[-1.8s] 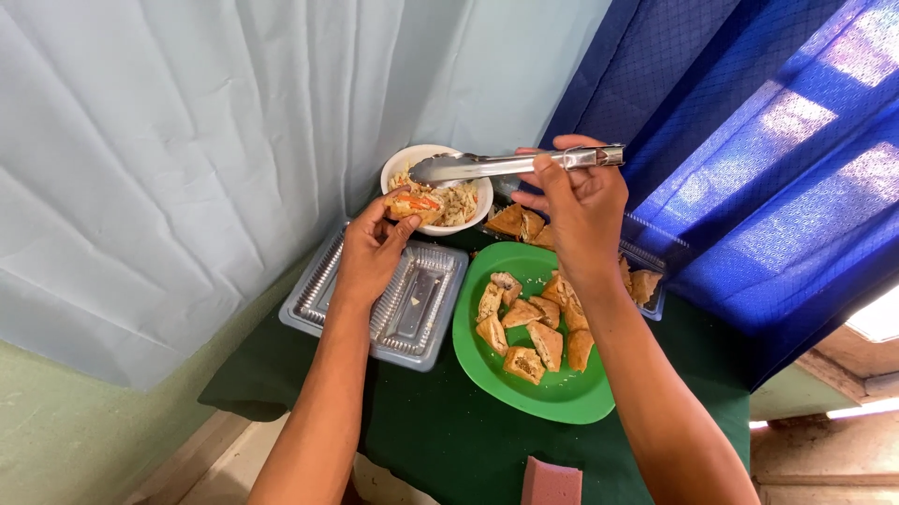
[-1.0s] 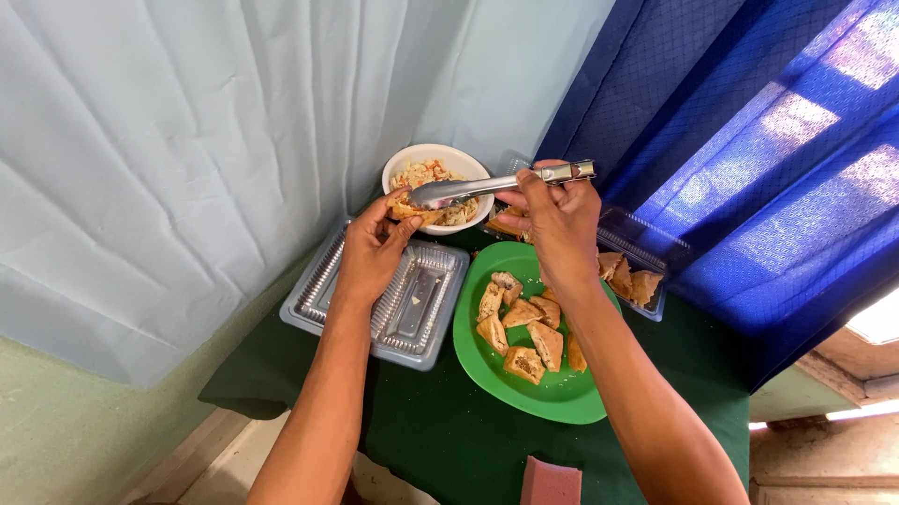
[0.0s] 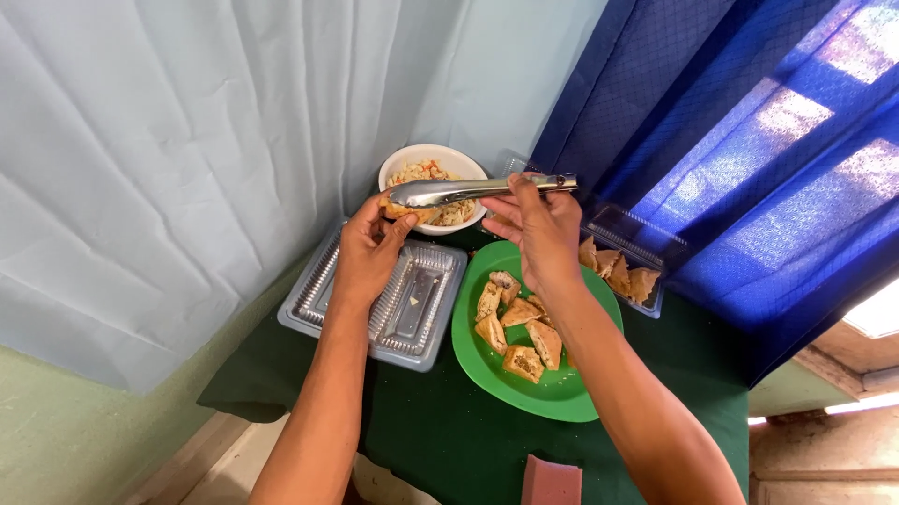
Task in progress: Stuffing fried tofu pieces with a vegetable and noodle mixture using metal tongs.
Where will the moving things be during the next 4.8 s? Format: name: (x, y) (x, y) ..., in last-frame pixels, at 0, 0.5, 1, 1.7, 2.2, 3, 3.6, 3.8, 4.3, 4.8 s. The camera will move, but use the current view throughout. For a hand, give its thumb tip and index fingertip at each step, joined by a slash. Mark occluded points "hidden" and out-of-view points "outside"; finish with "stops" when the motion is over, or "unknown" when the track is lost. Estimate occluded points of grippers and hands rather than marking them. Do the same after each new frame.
metal tongs: (478, 188) (480, 193) (523, 183) (473, 210) (467, 216) stops
stuffed fried tofu piece: (407, 210) (403, 211) (408, 205) (409, 202) (407, 201) (427, 214) (412, 305) (413, 308) (428, 319) (436, 324)
left hand: (414, 216)/(402, 190) (414, 217)/(403, 191) (412, 215)/(403, 192) (414, 216)/(404, 191) (414, 215)/(402, 189) (429, 236)/(419, 199) (415, 321)/(396, 288) (416, 325)/(397, 290) (431, 339)/(415, 298) (439, 345)/(418, 290)
right hand: (516, 178)/(519, 180) (514, 179)/(515, 188) (557, 167)/(561, 179) (467, 238)/(484, 204) (464, 271)/(462, 214) (486, 313)/(483, 283) (495, 323)/(480, 313) (490, 319)/(475, 330) (470, 332)/(468, 298) (464, 341)/(465, 323)

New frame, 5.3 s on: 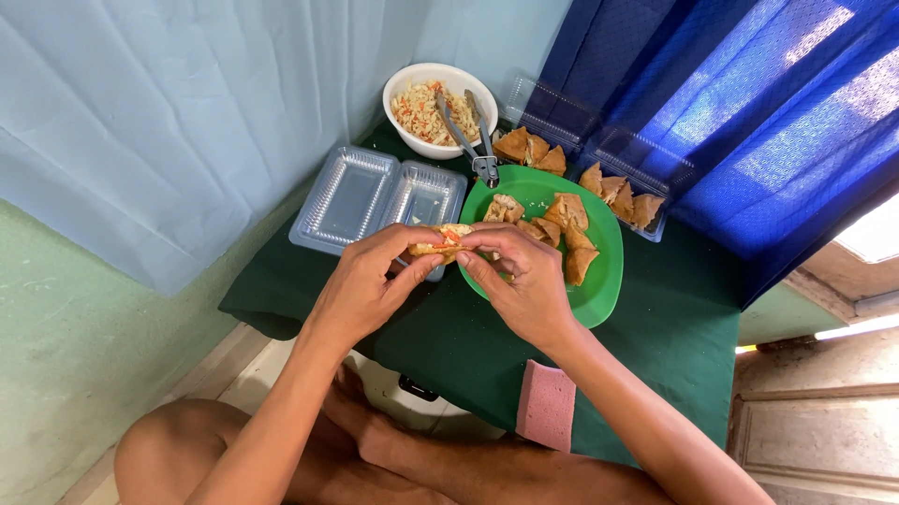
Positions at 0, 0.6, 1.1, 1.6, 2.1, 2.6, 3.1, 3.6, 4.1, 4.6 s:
stuffed fried tofu piece: (441, 241) (443, 237) (422, 195) (425, 180) stops
left hand: (436, 256)/(443, 236) (438, 266)/(433, 201) (414, 212)/(414, 180) (412, 192)/(417, 163) (410, 195)/(412, 167) (413, 207)/(420, 161) (418, 208)/(420, 146) (479, 204)/(474, 219) (618, 149)/(597, 123) (594, 162)/(588, 110)
right hand: (465, 252)/(462, 237) (463, 253)/(476, 219) (452, 230)/(460, 197) (447, 223)/(440, 191) (454, 218)/(449, 188) (454, 219)/(449, 189) (472, 213)/(460, 187) (548, 179)/(551, 212) (609, 127)/(576, 101) (598, 156)/(569, 127)

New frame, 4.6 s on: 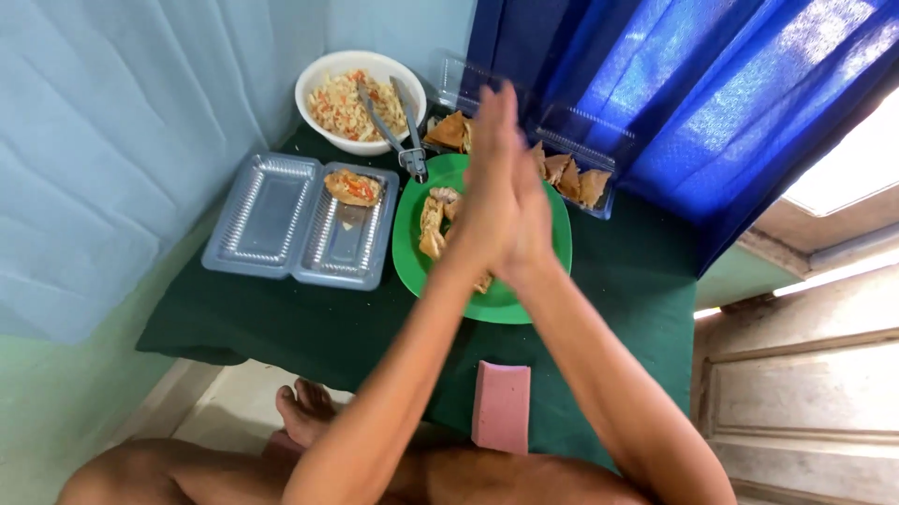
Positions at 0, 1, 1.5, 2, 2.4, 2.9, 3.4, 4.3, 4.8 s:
fried tofu triangle: hidden (472, 267) (472, 267) (472, 267) (472, 267) (472, 267) (472, 267) (472, 267) (468, 239)
fried tofu triangle: (431, 213) hidden hidden hidden hidden (433, 212) (471, 210) hidden hidden
left hand: (525, 144)/(514, 86) (420, 219)/(421, 255) (408, 211)/(395, 231) (415, 207)/(405, 172) (436, 208)/(436, 208) (395, 206)/(400, 205) (477, 230)/(472, 176) (456, 209)/(470, 192) (455, 227)/(447, 215)
right hand: (528, 137)/(499, 107) (486, 202)/(508, 232) (459, 204)/(462, 209) (495, 216)/(460, 187) (482, 200)/(473, 192) (451, 215)/(447, 196) (490, 214)/(489, 200) (523, 204)/(520, 188) (482, 233)/(475, 221)

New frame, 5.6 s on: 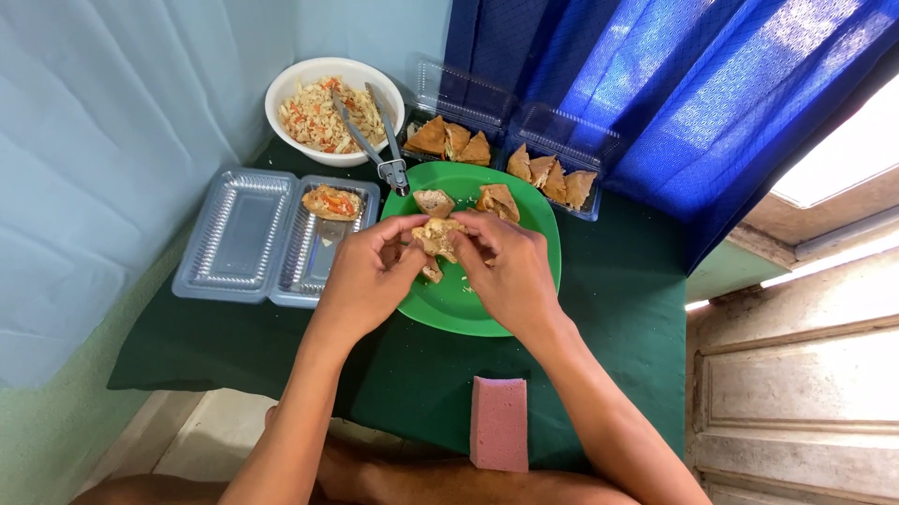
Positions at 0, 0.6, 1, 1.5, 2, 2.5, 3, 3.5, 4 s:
fried tofu triangle: (438, 237) (437, 237) (432, 237) (428, 231) (425, 226) (424, 228) (421, 220) (426, 248) (366, 243)
left hand: (417, 253)/(431, 224) (426, 233)/(438, 214) (423, 228)/(416, 222) (430, 245)/(428, 205) (419, 239)/(413, 204) (405, 225)/(414, 219) (397, 220)/(407, 207) (425, 289)/(406, 201) (358, 278)/(341, 222)
right hand: (454, 235)/(454, 221) (454, 235)/(450, 222) (447, 233)/(442, 219) (443, 232)/(449, 203) (435, 239)/(429, 228) (426, 248)/(417, 241) (438, 233)/(441, 197) (431, 236)/(418, 217) (372, 230)/(343, 191)

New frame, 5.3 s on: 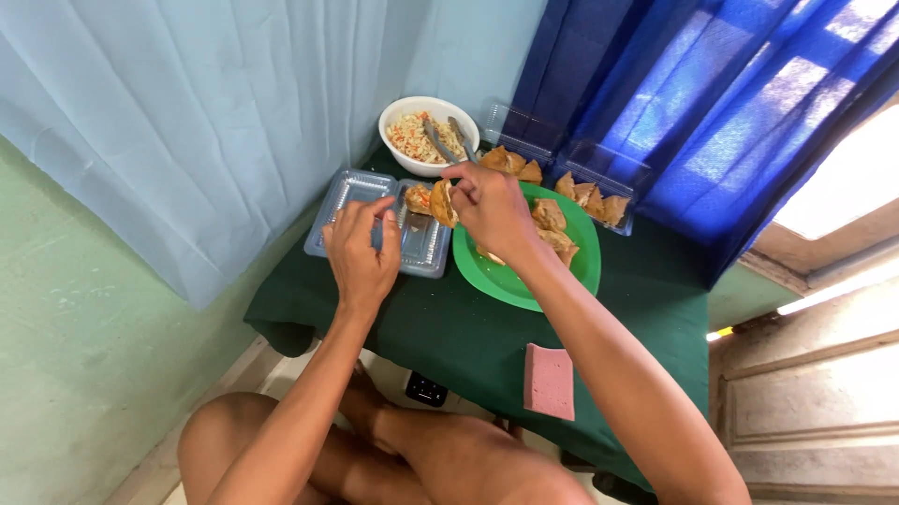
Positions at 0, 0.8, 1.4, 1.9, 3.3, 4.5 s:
fried tofu triangle: (444, 202) (419, 183) (413, 165) (406, 155) (490, 164) (498, 159)
left hand: (389, 209)/(394, 199) (380, 164)/(387, 156) (377, 165)/(381, 150) (354, 166)/(349, 143) (371, 179)/(362, 173) (364, 185)/(349, 186)
right hand: (457, 197)/(443, 182) (430, 168)/(413, 156) (428, 162)/(412, 144) (424, 149)/(411, 132) (508, 157)/(501, 137) (516, 159)/(509, 133)

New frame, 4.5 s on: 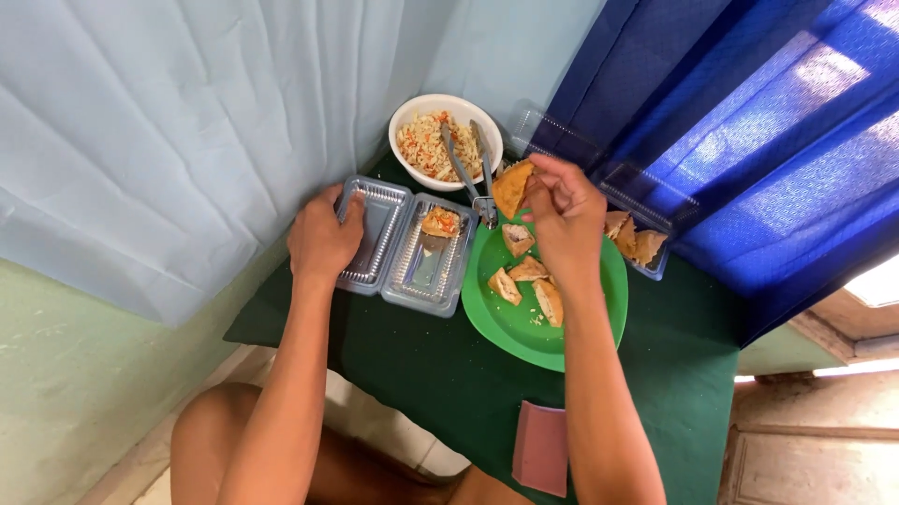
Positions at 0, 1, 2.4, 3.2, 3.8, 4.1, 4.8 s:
metal tongs: (469, 171) (469, 171) (494, 136) (506, 125) (509, 114) (520, 121) (573, 132)
fried tofu triangle: (513, 187) (496, 138) (422, 114) (416, 116) (418, 117) (416, 117) (427, 131)
left hand: (356, 197)/(341, 193) (359, 207)/(337, 188) (418, 110)/(412, 89) (421, 113)/(415, 97) (422, 113)/(414, 100) (421, 113)/(414, 98) (429, 123)/(419, 109)
right hand: (534, 188)/(529, 158) (520, 134)/(514, 106) (505, 167)/(517, 145) (515, 118)/(531, 117) (516, 113)/(533, 100) (532, 118)/(552, 96) (597, 127)/(606, 119)

